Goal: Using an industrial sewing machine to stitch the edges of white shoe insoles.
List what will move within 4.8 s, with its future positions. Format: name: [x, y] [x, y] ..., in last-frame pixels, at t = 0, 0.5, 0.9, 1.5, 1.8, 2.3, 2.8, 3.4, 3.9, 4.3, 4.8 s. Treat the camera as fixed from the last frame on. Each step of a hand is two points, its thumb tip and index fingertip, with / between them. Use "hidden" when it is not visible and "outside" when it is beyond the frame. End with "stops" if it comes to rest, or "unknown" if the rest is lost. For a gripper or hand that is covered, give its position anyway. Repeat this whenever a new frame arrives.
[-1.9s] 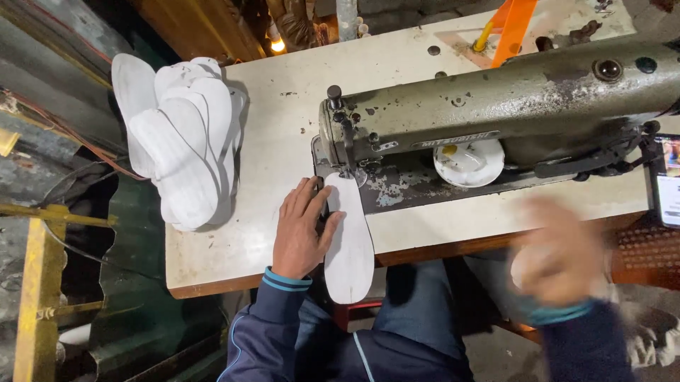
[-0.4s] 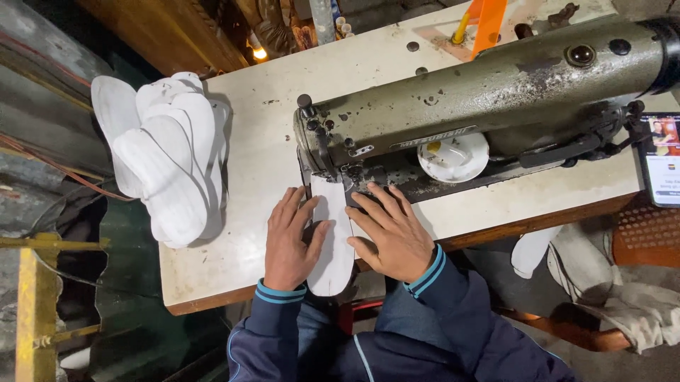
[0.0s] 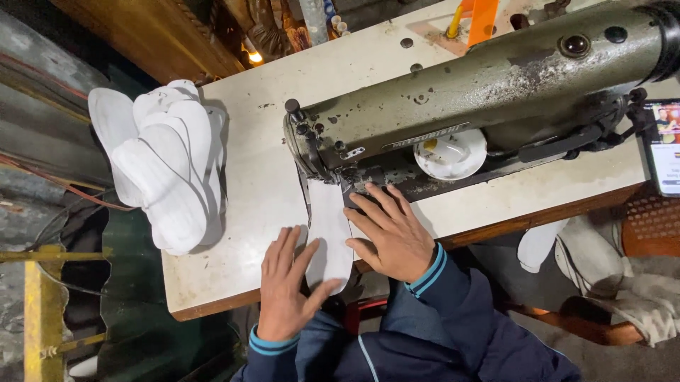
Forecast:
white shoe insole: [328, 231] [328, 229] [328, 226] [330, 222] [330, 219] [330, 214] [329, 210] [327, 206] [328, 203] stops
left hand: [338, 281]/[318, 239] [339, 291]/[319, 248] [336, 286]/[317, 246] [337, 280]/[318, 245] [335, 278]/[318, 241] [332, 272]/[317, 238] [332, 266]/[317, 234] [334, 260]/[320, 232] [335, 255]/[327, 232] [337, 250]/[331, 228] [333, 250]/[323, 227]

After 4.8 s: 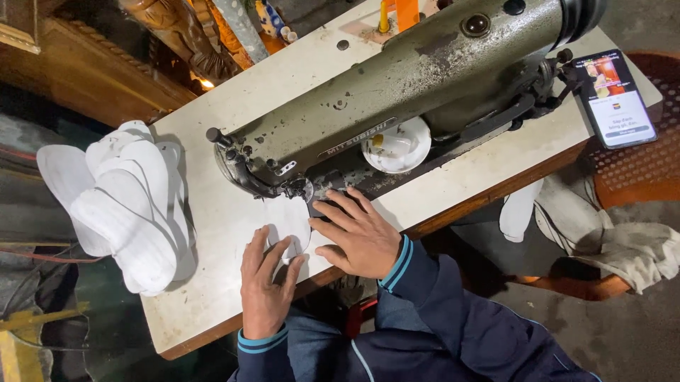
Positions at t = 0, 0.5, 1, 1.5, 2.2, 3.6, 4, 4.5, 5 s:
white shoe insole: [287, 213] [284, 214] [283, 212] [282, 213] [278, 210] [281, 206] [284, 206] [276, 205] [257, 203]
left hand: [301, 261]/[288, 241] [299, 258]/[284, 239] [298, 257]/[283, 238] [296, 254]/[283, 235] [287, 239]/[275, 223] [266, 198]/[262, 177] [267, 196]/[258, 173] [261, 199]/[247, 182] [258, 211]/[241, 194]
right hand: [317, 252]/[310, 221] [316, 252]/[309, 221] [315, 252]/[308, 221] [313, 253]/[308, 219] [305, 235]/[307, 215] stops

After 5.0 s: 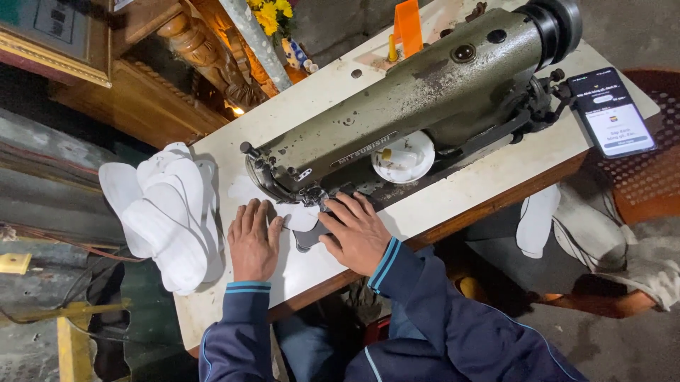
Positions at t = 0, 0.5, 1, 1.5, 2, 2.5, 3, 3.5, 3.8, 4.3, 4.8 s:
white shoe insole: [278, 210] [270, 208] [269, 207] [267, 211] [265, 218] [263, 218] [271, 236] [283, 250] [287, 250] stops
left hand: [279, 218]/[265, 204] [277, 221]/[261, 206] [266, 218]/[248, 204] [266, 225]/[247, 213] [267, 247]/[245, 233] [252, 239]/[235, 226] [266, 283]/[250, 268] [287, 301]/[269, 293] [299, 310]/[277, 292] stops
right hand: [323, 238]/[322, 218] [323, 238]/[323, 217] [323, 238]/[322, 217] [322, 239]/[320, 217] [321, 239]/[320, 217] [320, 238]/[320, 218] [321, 239]/[318, 216] [321, 243]/[317, 218] [379, 260]/[369, 248] [581, 139]/[628, 105] [574, 127]/[618, 95]

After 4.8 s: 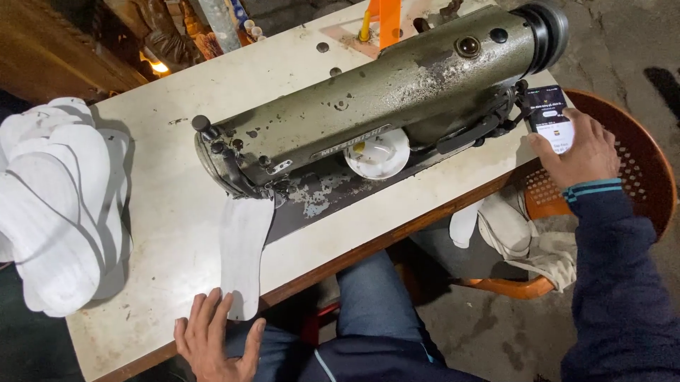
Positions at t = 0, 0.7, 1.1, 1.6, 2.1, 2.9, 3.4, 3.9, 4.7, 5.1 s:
white shoe insole: [243, 251] [246, 248] [259, 247] [265, 242] [268, 238] [276, 227] [277, 222] [277, 228] [261, 228] [264, 225]
small stack of white insoles: [465, 221] [465, 221] [465, 221] [465, 221] [465, 221] [467, 223] [463, 229] [463, 234] [465, 257] [463, 236]
left hand: [262, 319]/[229, 297] [266, 320]/[241, 300] [288, 313]/[270, 296] [311, 298]/[293, 284] [318, 288]/[293, 268] [308, 282]/[289, 253] [309, 280]/[289, 246] [307, 272]/[281, 249] [283, 268]/[266, 249] [284, 265]/[267, 246]
right hand: [535, 138]/[569, 113] [503, 167]/[534, 140] [323, 258]/[318, 242] [294, 248]/[287, 228] [302, 248]/[292, 232] [463, 232]/[470, 232] [451, 233]/[474, 233] [451, 226]/[471, 238] [462, 280]/[469, 287] [468, 259]/[486, 263]

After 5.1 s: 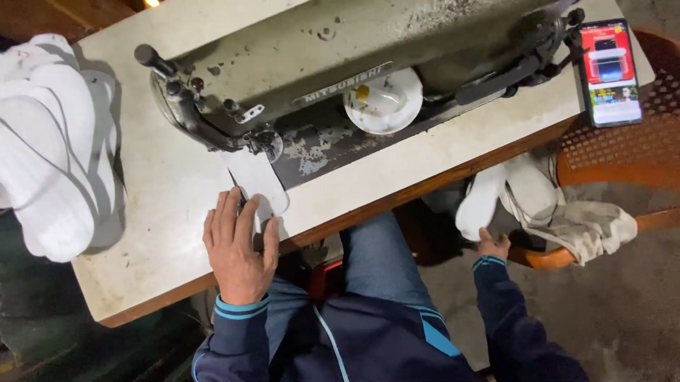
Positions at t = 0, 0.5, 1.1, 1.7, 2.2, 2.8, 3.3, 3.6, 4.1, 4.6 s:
white shoe insole: [255, 178] [252, 177] [248, 174] [255, 169] [246, 173] [218, 147] [219, 141] [247, 159] [226, 140] [223, 129]
left hand: [276, 221]/[258, 201] [276, 216]/[250, 198] [269, 212]/[250, 193] [279, 204]/[256, 186] [268, 200]/[247, 184] [262, 200]/[241, 178] [261, 193]/[243, 169] [223, 149]/[214, 124] [226, 131]/[221, 103] [225, 122]/[221, 94]
right hand: [483, 226]/[502, 231] [400, 241]/[395, 235] [280, 207]/[279, 194] [284, 204]/[285, 184] [190, 326]/[177, 356] outside [278, 218]/[276, 207] [270, 208]/[274, 182] [266, 207]/[269, 181] [261, 210]/[264, 177]

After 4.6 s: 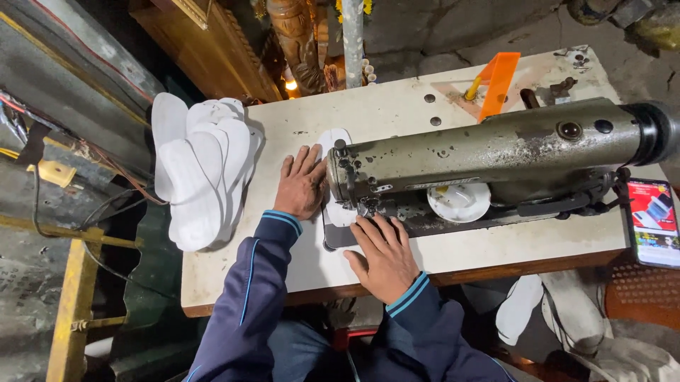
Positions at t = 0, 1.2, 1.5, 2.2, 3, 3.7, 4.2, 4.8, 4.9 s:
white shoe insole: [329, 186] [312, 191] [307, 200] [319, 241] [348, 249] [350, 242] [348, 237] [345, 233] [344, 232]
left hand: [326, 180]/[329, 160] [300, 209]/[292, 189] [299, 223]/[286, 203] [325, 290]/[310, 270] [353, 306]/[353, 292] [359, 302]/[354, 285] [349, 292]/[341, 274] [342, 284]/[334, 263] [342, 282]/[334, 261]
right hand: [346, 253]/[354, 228] [351, 256]/[360, 226] [350, 255]/[358, 225] [354, 254]/[358, 224] [362, 248]/[363, 226] stops

